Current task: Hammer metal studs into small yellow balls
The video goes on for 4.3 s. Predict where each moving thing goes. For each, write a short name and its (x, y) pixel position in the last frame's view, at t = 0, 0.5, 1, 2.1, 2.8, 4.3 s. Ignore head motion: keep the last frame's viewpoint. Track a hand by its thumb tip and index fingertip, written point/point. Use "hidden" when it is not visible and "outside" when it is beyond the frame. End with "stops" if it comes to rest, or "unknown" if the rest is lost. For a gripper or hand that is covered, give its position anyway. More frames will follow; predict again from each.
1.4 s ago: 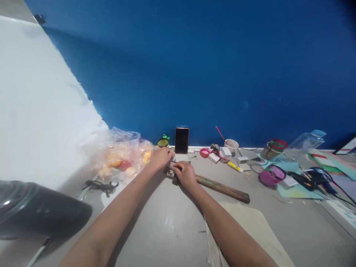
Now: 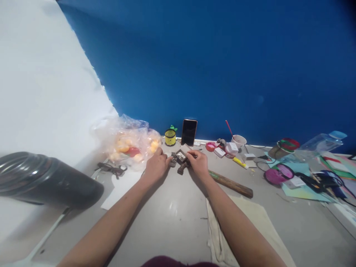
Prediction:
small white cardboard box: (181, 155) (181, 155) (185, 152) (180, 150) (177, 154) (192, 146)
left hand: (171, 157)/(167, 163) (175, 163)/(170, 164) (176, 164)/(177, 154) (174, 153)/(173, 155) (170, 155)/(172, 152) (168, 153)/(169, 154)
right hand: (187, 154)/(186, 154) (188, 154)/(186, 154) (191, 152)/(189, 153) (185, 153)/(183, 154) (184, 156)/(180, 157) (196, 148)/(196, 149)

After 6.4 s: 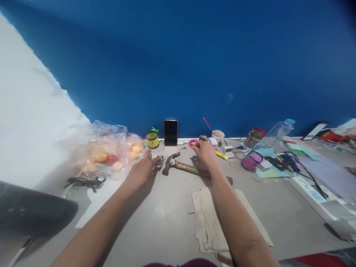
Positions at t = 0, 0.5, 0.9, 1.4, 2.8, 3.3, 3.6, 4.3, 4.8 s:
left hand: (151, 169)/(158, 160) (157, 167)/(157, 170) (153, 164)/(152, 168) (147, 163)/(149, 167) (148, 143)/(150, 145) (153, 165)/(155, 169) (149, 145)/(152, 146) (149, 143)/(150, 142) (150, 143)/(150, 143)
right hand: (193, 147)/(194, 149) (171, 161)/(170, 163) stops

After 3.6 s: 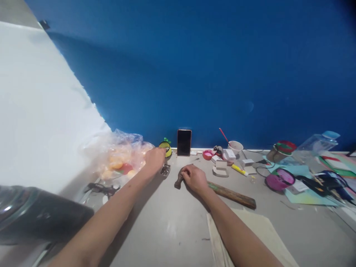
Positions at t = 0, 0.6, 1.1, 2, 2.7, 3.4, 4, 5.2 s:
studded yellow ball: hidden hidden hidden (169, 180) (174, 183) (177, 184) (175, 182) (176, 186)
left hand: (163, 154)/(165, 155) (163, 152)/(163, 151) (163, 152)/(163, 151) (176, 184)/(173, 177) (180, 191)/(179, 179) (180, 185)/(180, 184) (179, 189)/(177, 175) (180, 190)/(180, 180)
right hand: (184, 173)/(182, 174) (184, 172)/(182, 173) (184, 172)/(182, 173) (186, 170)/(185, 170) (186, 172)/(186, 171) (222, 127)/(220, 128) (180, 186)/(183, 184) (180, 187)/(182, 186)

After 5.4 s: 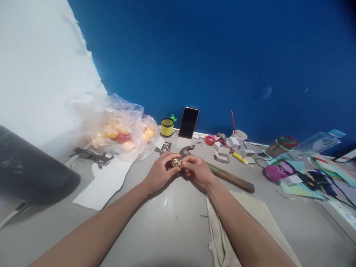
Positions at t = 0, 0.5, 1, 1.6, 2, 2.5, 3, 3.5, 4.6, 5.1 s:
claw hammer with wooden handle: (217, 172) (217, 172) (217, 172) (217, 172) (217, 172) (217, 172) (217, 172) (217, 172) (217, 170) (215, 162)
left hand: (180, 167)/(181, 158) (181, 168)/(181, 160) (182, 167)/(179, 159) (182, 167)/(179, 160) (182, 166)/(179, 162) (182, 168)/(179, 163) (184, 169)/(179, 160) (185, 170)/(180, 161) (177, 166)/(173, 156) (178, 166)/(175, 159)
right hand: (182, 163)/(183, 164) (182, 164)/(183, 165) (183, 164)/(185, 166) (182, 163)/(184, 167) (179, 165)/(182, 166) (179, 166)/(182, 167) (183, 161)/(184, 164) (182, 158)/(184, 163) (192, 158)/(195, 155) (193, 152)/(192, 147)

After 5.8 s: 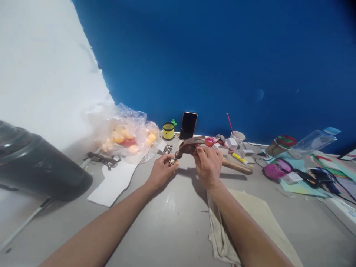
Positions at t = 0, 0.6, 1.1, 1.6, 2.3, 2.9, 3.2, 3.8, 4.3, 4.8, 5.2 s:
claw hammer with wooden handle: (214, 158) (215, 160) (216, 173) stops
studded yellow ball: (173, 162) (174, 163) (155, 152) hidden hidden hidden hidden hidden (167, 167) (168, 166) (170, 161)
left hand: (180, 166)/(176, 161) (179, 167)/(175, 160) (164, 152)/(164, 155) (164, 147)/(164, 151) (165, 148)/(165, 151) (165, 145)/(164, 148) (164, 144)/(164, 147) (173, 154)/(172, 155) (175, 167)/(175, 172) (171, 170)/(175, 167) (175, 164)/(173, 158)
right hand: (193, 153)/(192, 150) (195, 154)/(194, 147) (192, 161)/(193, 157) (190, 160)/(192, 158) (190, 160)/(191, 157) (190, 160)/(192, 157) (190, 161)/(192, 157) (189, 156)/(188, 154) (175, 168)/(175, 171) (175, 170)/(178, 169) (181, 164)/(183, 165)

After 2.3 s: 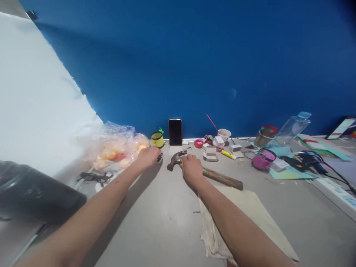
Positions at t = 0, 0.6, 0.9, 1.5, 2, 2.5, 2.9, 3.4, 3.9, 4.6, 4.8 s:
studded yellow ball: hidden hidden hidden hidden (157, 175) (158, 174) (159, 168) stops
left hand: (155, 156)/(157, 159) (155, 153)/(155, 157) (155, 153)/(155, 155) (161, 161)/(160, 163) (164, 173)/(165, 178) (161, 177)/(165, 174) (163, 170)/(162, 165) (162, 171)/(162, 163) stops
right hand: (182, 164)/(183, 161) (182, 165)/(183, 161) (182, 165)/(183, 161) (178, 161)/(177, 159) (164, 175)/(165, 177) (165, 177)/(169, 175) (168, 170)/(173, 170) stops

